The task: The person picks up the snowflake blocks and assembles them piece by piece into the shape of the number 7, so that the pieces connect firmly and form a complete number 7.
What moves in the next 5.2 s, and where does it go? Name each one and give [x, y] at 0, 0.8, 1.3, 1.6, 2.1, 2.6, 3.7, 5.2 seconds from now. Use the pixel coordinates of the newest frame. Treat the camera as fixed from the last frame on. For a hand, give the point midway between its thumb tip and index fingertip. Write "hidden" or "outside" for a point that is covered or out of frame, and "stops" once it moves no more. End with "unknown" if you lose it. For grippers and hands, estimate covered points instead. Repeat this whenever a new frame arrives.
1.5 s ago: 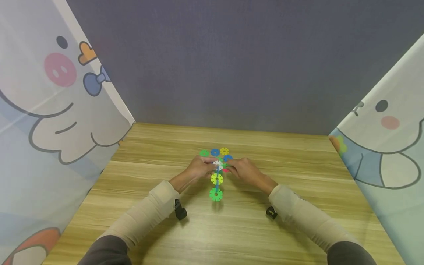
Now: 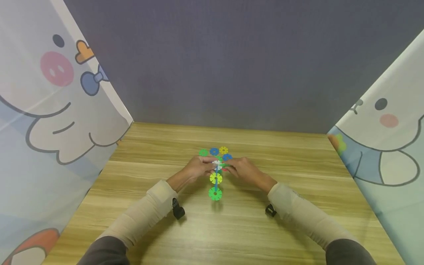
right hand: [224, 169] [230, 156] [230, 154] [228, 157] [228, 159] [229, 156] [230, 157] [231, 165]

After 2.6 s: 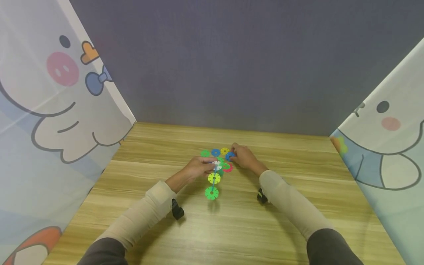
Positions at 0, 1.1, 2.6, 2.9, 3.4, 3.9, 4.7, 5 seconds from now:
blue snowflake block: [230, 156] [232, 159] [232, 166] stops
right hand: [230, 157] [231, 158] [232, 166] stops

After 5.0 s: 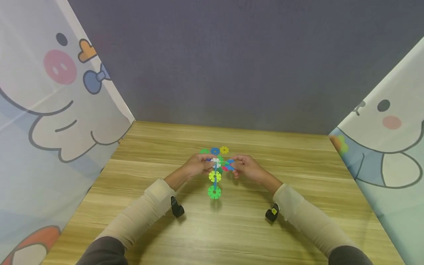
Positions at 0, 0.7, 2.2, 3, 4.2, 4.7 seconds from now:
multicolored snowflake block assembly: [215, 177] [216, 177] [209, 179] [206, 180] [200, 180] [200, 180]
green snowflake block: [223, 163] [224, 163] [219, 163] [217, 164] [211, 166] [212, 166]
blue snowflake block: [230, 166] [230, 164] [225, 165] [222, 166] [217, 168] [217, 167]
left hand: [215, 162] [216, 163] [224, 167] [226, 169] [217, 171] [217, 170]
right hand: [230, 166] [230, 164] [226, 168] [224, 170] [227, 149] [226, 149]

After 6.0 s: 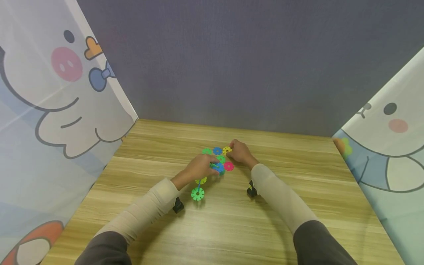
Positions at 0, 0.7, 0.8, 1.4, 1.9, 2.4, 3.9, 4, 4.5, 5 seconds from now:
yellow snowflake block: [227, 150] [233, 150] [233, 151] [231, 159] [231, 164] [231, 165] [229, 166] stops
right hand: [229, 152] [233, 152] [233, 154] [232, 164] [231, 168] [231, 170] [228, 171] [228, 172] [229, 170] [232, 163]

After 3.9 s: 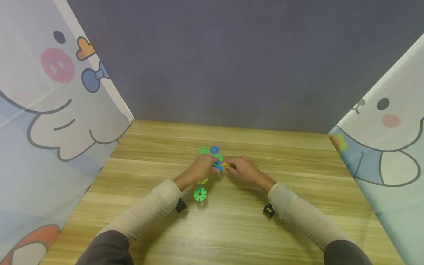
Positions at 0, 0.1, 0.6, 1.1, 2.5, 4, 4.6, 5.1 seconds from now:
right hand: [225, 170] [225, 170] [225, 169] [229, 161] [226, 167] stops

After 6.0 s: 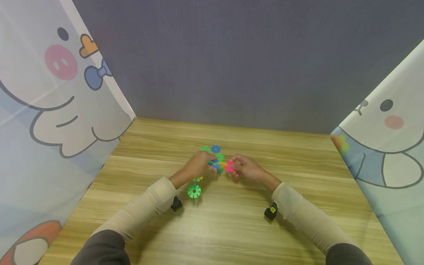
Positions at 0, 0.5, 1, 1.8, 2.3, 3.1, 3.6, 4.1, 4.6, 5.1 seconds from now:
green snowflake block: [220, 158] [220, 158] [220, 158] [220, 158] [220, 158] [219, 158] [220, 157] [222, 157] [227, 155] [230, 158]
right hand: [230, 168] [229, 168] [227, 169] [228, 166] [223, 158] [220, 159] [221, 159] [223, 160] [228, 160] [232, 163]

